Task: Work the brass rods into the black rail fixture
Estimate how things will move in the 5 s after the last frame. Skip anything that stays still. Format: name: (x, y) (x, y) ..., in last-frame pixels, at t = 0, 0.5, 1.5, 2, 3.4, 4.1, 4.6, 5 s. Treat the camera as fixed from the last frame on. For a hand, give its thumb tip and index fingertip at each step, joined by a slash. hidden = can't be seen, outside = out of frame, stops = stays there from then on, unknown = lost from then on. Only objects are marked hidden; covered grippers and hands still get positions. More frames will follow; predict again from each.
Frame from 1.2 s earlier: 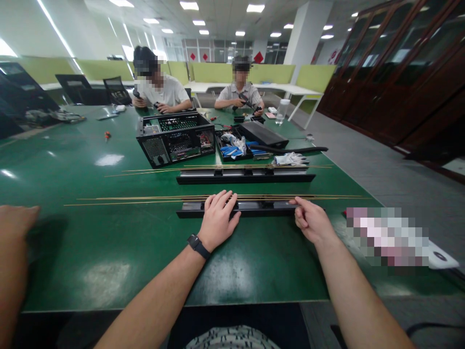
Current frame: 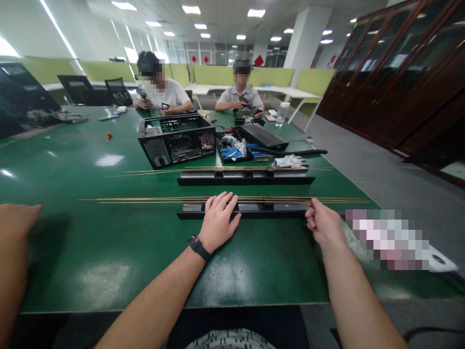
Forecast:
right hand: (310, 195)/(308, 203) (310, 196)/(309, 203) (310, 197)/(308, 203) (310, 197)/(308, 203) (300, 197)/(296, 203) (297, 199)/(294, 204) stops

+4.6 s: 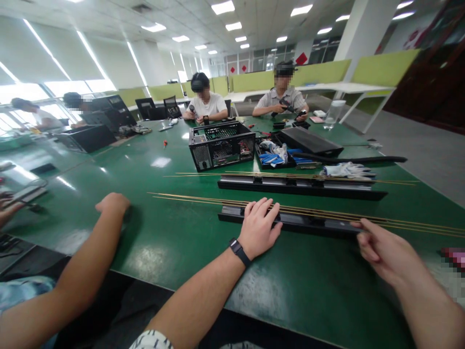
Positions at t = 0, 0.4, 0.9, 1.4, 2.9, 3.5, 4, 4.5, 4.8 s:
left hand: (281, 224)/(282, 205) (277, 218)/(280, 207) (275, 215)/(278, 210) (273, 213)/(276, 211) (266, 210)/(268, 210) stops
right hand: (357, 220)/(355, 224) (358, 220)/(354, 223) (356, 220)/(349, 224) (386, 221)/(379, 230) (336, 225)/(337, 207) stops

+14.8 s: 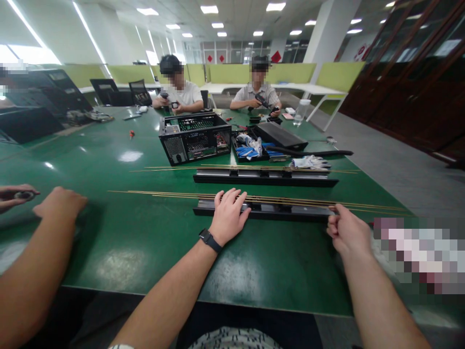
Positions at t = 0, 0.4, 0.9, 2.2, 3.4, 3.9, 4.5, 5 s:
right hand: (332, 203)/(332, 209) (335, 201)/(333, 208) (336, 203)/(336, 209) (333, 204)/(332, 208) (335, 204)/(336, 208) (344, 207)/(345, 209) (346, 207)/(347, 209) (352, 208)/(354, 210)

